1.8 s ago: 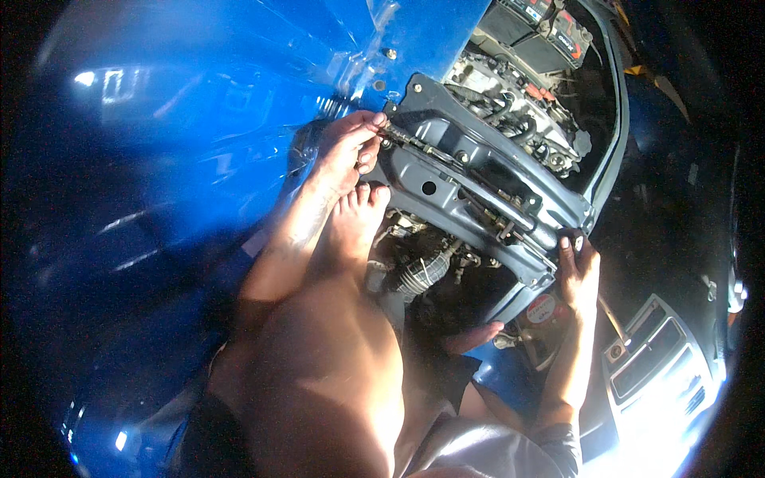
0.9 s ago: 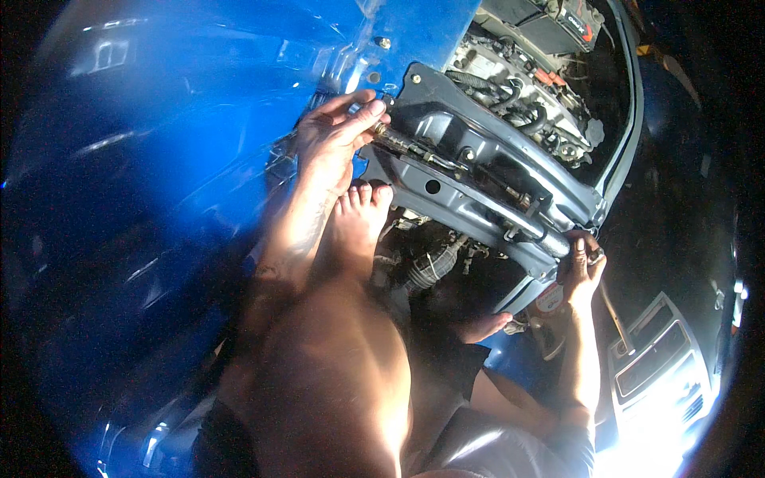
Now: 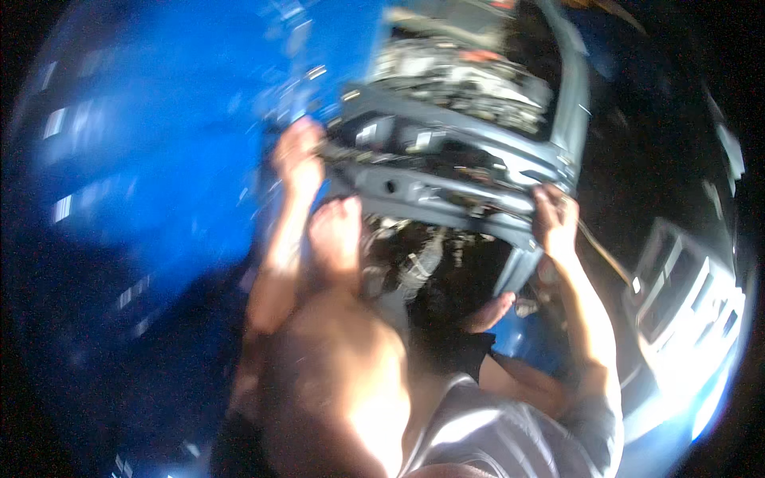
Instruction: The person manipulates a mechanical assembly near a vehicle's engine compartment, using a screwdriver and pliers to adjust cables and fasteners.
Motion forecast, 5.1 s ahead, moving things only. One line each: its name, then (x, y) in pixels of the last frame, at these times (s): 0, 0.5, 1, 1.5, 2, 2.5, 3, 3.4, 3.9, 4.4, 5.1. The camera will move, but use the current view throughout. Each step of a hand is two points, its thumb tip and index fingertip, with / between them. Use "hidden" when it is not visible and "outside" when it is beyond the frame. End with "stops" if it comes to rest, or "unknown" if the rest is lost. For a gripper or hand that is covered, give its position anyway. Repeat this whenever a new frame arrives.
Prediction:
handbrake lever with dark grip and cable: (454, 182) (434, 174) (456, 181) (434, 179) (433, 178) (434, 179) (432, 180) (434, 180) (434, 180) (435, 180) (428, 175)
long silver socket wrench: (544, 194) (527, 188) (555, 200) (560, 199) stops
left hand: (309, 130)/(312, 135) (277, 129)/(290, 138) (313, 110)/(315, 129) (302, 123)/(311, 143) (291, 139)/(299, 131) (296, 141)/(295, 127) (295, 136)/(300, 128) (295, 142)/(301, 120) (294, 142)/(295, 128) (300, 135)/(300, 127) (286, 138)/(292, 136)
right hand: (535, 192)/(531, 199) (515, 184)/(518, 200) (535, 193)/(529, 201) (535, 184)/(529, 202) (533, 182)/(527, 200) (535, 183)/(528, 201) (532, 183)/(530, 201) (534, 183)/(524, 195) (534, 181)/(531, 203) (536, 186)/(525, 196) (541, 183)/(528, 187)

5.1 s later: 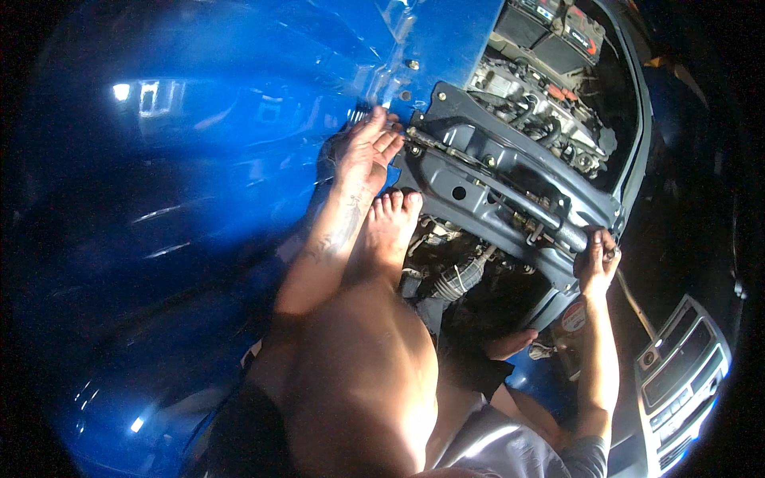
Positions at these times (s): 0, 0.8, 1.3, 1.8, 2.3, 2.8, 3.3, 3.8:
long silver socket wrench: (610, 253) (612, 254) (609, 253) (605, 246) (595, 243) (591, 237) (587, 236) (585, 239)
small metal socket: (392, 125) hidden hidden (397, 127) (388, 119) (379, 112) stops
left hand: (379, 114)/(384, 113) (423, 95)/(397, 147) (393, 102)/(409, 123) (408, 106)/(396, 131) (407, 92)/(384, 119) (378, 127)/(398, 117) (369, 119)/(383, 111) (379, 125)/(394, 104)
right hand: (597, 231)/(583, 232) (598, 232)/(583, 233) (596, 229)/(582, 233) (590, 223)/(580, 237) (584, 223)/(579, 238) (581, 222)/(576, 229) (577, 225)/(573, 225) (575, 229)/(572, 226)

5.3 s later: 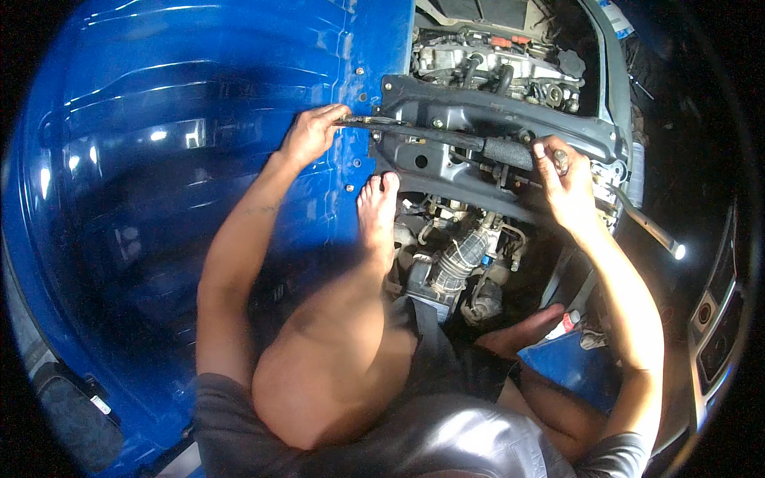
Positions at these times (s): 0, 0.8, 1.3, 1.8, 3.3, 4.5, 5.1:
handbrake lever with dark grip and cable: (459, 140) (458, 143) (461, 143) (442, 138) (421, 139) (412, 141) (441, 156)
long silver socket wrench: (559, 160) (562, 162) (535, 203) (544, 198) (544, 202) (520, 205) (525, 234)
small metal socket: hidden hidden (340, 147) (408, 206) hidden hidden hidden
left hand: (335, 122)/(349, 110) (336, 127)/(344, 115) (345, 144)/(344, 140) (408, 204)/(406, 200) (509, 156)/(513, 129) (508, 175)/(524, 124) (538, 168)/(516, 172)
right hand: (535, 148)/(537, 153) (533, 150)/(531, 157) (568, 156)/(543, 146) (534, 135)/(535, 130) (591, 169)/(540, 139) (574, 185)/(537, 145) (587, 197)/(561, 161)

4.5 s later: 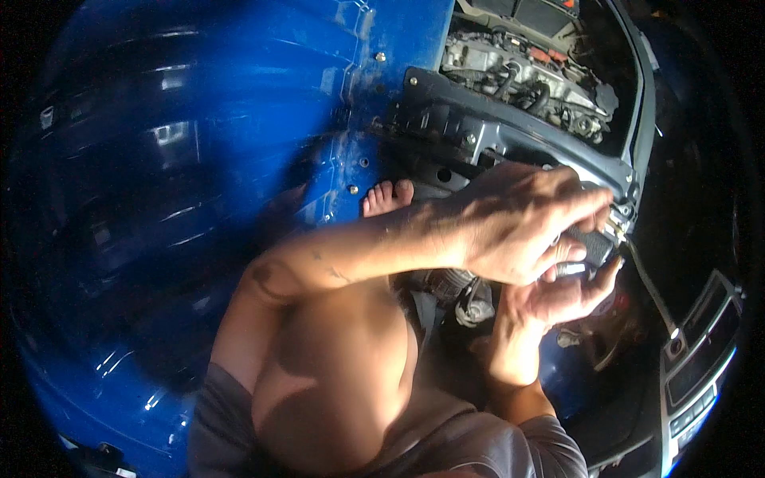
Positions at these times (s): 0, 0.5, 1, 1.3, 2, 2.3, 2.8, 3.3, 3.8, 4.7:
handbrake lever with dark grip and cable: (469, 171) (481, 179) (470, 191) (472, 181) (480, 179) (491, 172) stops
long silver socket wrench: (571, 269) (564, 288) (547, 307) (546, 299) (599, 214) (611, 187) (590, 184) stops
small metal socket: hidden hidden hidden hidden hidden (339, 74) (354, 115) (367, 120) (377, 120) (367, 123)
left hand: (576, 248)/(604, 206) (608, 256)/(580, 243) (605, 278)/(574, 266) (602, 271)/(589, 265) (600, 230)/(600, 223) (385, 63)/(379, 75) (356, 115)/(356, 112) (362, 92)/(370, 120) (386, 91)/(369, 124) (360, 99)/(372, 111)
right hand: (620, 263)/(601, 219) (625, 274)/(610, 231) (616, 300)/(609, 266) (624, 283)/(612, 247) (620, 239)/(608, 219) (597, 185)/(602, 199) (580, 180)/(588, 183) stops

